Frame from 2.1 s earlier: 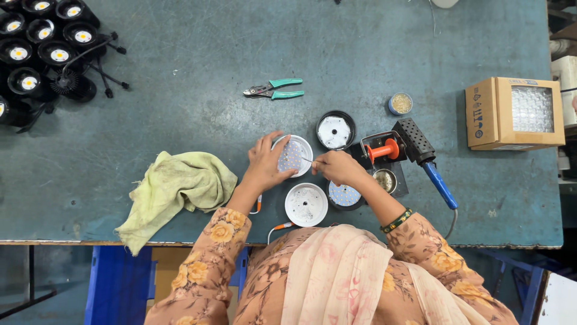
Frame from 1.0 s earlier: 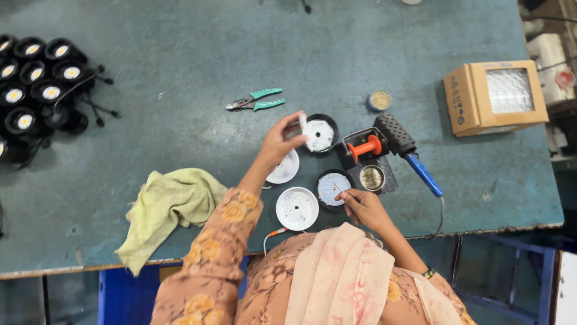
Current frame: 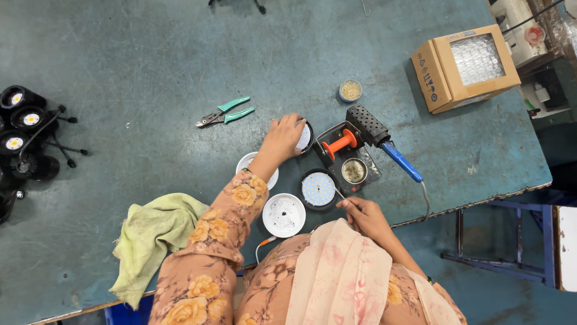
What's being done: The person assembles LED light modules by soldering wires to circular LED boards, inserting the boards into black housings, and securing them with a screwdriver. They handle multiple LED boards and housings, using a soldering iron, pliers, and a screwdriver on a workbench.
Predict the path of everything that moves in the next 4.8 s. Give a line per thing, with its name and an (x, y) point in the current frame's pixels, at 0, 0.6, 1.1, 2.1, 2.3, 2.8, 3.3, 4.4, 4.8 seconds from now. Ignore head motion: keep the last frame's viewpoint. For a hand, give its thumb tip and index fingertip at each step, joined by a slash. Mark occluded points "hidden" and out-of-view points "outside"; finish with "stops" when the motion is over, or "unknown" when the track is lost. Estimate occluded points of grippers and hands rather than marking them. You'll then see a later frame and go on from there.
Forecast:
green-handled screwdriver: (348, 204) (347, 207) (346, 205) (351, 202) (353, 202) (343, 195) (340, 203) (232, 202) (290, 203)
light green cloth: (157, 237) (157, 237) (157, 237) (157, 237) (157, 237) (153, 245) (156, 246) (211, 231) (215, 230)
left hand: (301, 149)/(310, 114) (298, 151)/(313, 135) (300, 148)/(304, 124) (300, 133)/(296, 123) (292, 131)/(293, 130) (183, 198)/(178, 187) (193, 206)/(190, 207) (211, 218)/(205, 207) (184, 216)/(186, 208)
right hand: (344, 202)/(339, 208) (340, 204)/(335, 211) (340, 203)/(337, 209) (347, 201)/(341, 207) (350, 201)/(343, 207) (340, 193)/(334, 200) (336, 201)/(330, 207) (234, 208)/(233, 206) (268, 187)/(256, 183)

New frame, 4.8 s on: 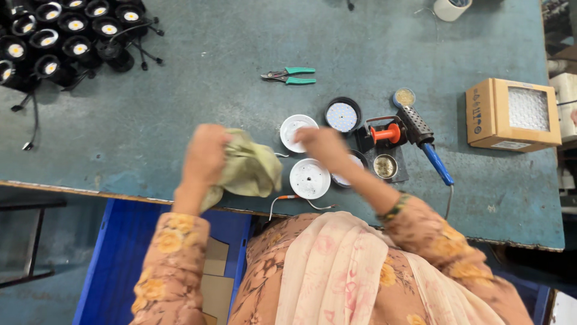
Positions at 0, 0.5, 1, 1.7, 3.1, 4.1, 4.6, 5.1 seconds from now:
green-handled screwdriver: (313, 174) (365, 200) (364, 200) (373, 210) (354, 199) (349, 204) (358, 214) (368, 204)
light green cloth: (242, 167) (197, 149) stops
round white housing: (310, 179) (310, 179) (303, 157) (253, 84) stops
round black housing with LED board: (352, 167) (352, 167) (352, 167) (349, 169) (336, 164) (341, 175) (341, 165) (330, 162)
left hand: (224, 139)/(227, 135) (288, 173)/(281, 161) (284, 146)/(285, 143) (337, 195)/(352, 171) (338, 166)/(332, 165) (342, 183)/(333, 178) (343, 174)/(332, 169) (327, 157)/(324, 155)
right hand: (303, 147)/(293, 140) (365, 197)/(355, 198) (363, 194)/(353, 195) (374, 202)/(365, 198) (351, 197)/(346, 199) (347, 205)/(348, 207) (358, 222)/(338, 202) (373, 213)/(365, 198)

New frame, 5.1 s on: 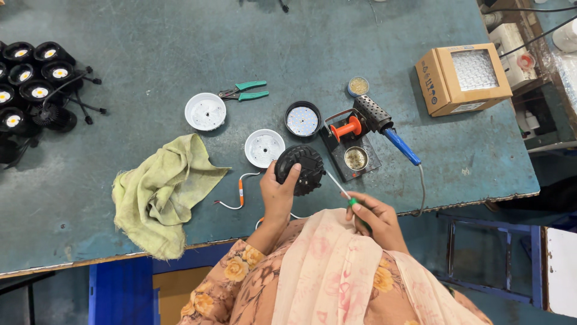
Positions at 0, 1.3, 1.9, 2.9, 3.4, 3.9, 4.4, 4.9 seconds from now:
round white LED board: (302, 121) (302, 121) (302, 121) (302, 121) (304, 109) hidden hidden hidden
green-handled screwdriver: (350, 200) (334, 209) (339, 203) (360, 197) (360, 192) (339, 176) (342, 187) (337, 195)
round black housing with LED board: (300, 170) (301, 182) (299, 172) (309, 182) stops
round black housing: (303, 119) (303, 119) (303, 119) (303, 119) (301, 111) (303, 150) (311, 157) (312, 162)
left hand: (298, 165)/(295, 163) (308, 189)/(299, 187) (301, 173)/(290, 178) (306, 151)/(308, 138) (306, 122)/(307, 108) (297, 152)/(299, 142) (312, 161)/(309, 160) (317, 176)/(309, 172)
right hand: (356, 207)/(345, 194) (331, 216)/(340, 206) (342, 212)/(337, 201) (361, 206)/(361, 193) (362, 201)/(361, 188) (341, 186)/(341, 171) (344, 195)/(346, 180) (342, 194)/(330, 206)

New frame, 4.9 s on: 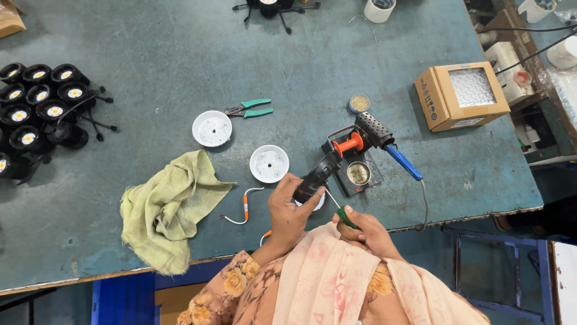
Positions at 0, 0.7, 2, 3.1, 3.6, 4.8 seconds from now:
round white LED board: hidden hidden hidden hidden (321, 147) (294, 140)
green-handled screwdriver: (340, 210) (368, 212) (354, 208) (345, 211) (356, 209) (335, 212)
round black housing: (316, 179) (307, 173) (312, 178) (307, 175) (319, 149) (295, 138)
left hand: (321, 191)/(312, 188) (304, 175)/(304, 170) (318, 188)/(307, 186) (304, 173)/(304, 169) (325, 164)/(325, 149) (333, 217)/(331, 212)
right hand: (345, 209)/(333, 221) (367, 222)/(364, 211) (358, 217)/(352, 207) (346, 208)/(340, 217) (353, 206)/(345, 212) (337, 217)/(334, 229)

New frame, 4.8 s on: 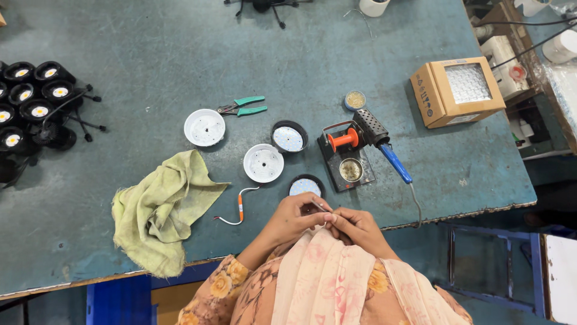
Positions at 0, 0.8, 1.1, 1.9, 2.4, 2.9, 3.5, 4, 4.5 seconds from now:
green-handled screwdriver: (329, 215) (390, 183) (384, 180) stops
round black housing: (288, 136) (288, 136) (288, 136) (289, 137) (312, 147) (330, 180) (329, 184) (182, 193) (205, 224)
small black grommet: hidden (288, 195) (290, 196) (342, 201) (335, 188) (336, 184) (332, 190) hidden hidden
left hand: (328, 216)/(326, 211) (283, 197)/(292, 198) (288, 199)/(296, 201) (295, 156)/(296, 142) (306, 146)/(308, 141) (323, 191)/(321, 186) (322, 194)/(322, 190) (174, 200)/(174, 195) (201, 230)/(202, 225)
right hand: (332, 217)/(330, 228) (382, 178)/(390, 171) (357, 191)/(360, 179) (344, 204)/(346, 198) (339, 194)/(339, 188) (341, 191)/(343, 185) (334, 192)/(351, 163) (288, 193)/(287, 185) (250, 197)/(249, 188)

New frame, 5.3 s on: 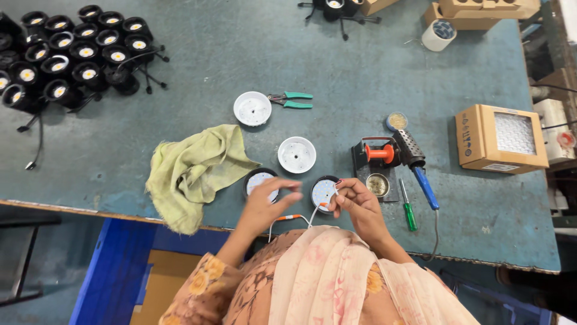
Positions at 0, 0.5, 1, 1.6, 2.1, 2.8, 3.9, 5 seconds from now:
light green cloth: (195, 172) (195, 172) (195, 172) (207, 166) (196, 173) stops
white cable with orange sleeve: (322, 206) (342, 223) (345, 225) (346, 227) (342, 230) (342, 231) (342, 232) (337, 236)
left hand: (299, 198)/(297, 186) (333, 199)/(329, 198) (263, 155)/(292, 155) (198, 170)/(195, 162) (335, 212)/(337, 206) (328, 209)/(326, 209) (323, 207)/(320, 202) (327, 225)/(333, 226)
right hand: (341, 197)/(337, 189) (345, 212)/(352, 207) (356, 206)/(352, 202) (357, 203)/(354, 200) (340, 216)/(337, 215) (334, 218)/(336, 214) (337, 218)/(339, 215) (344, 230)/(340, 238)

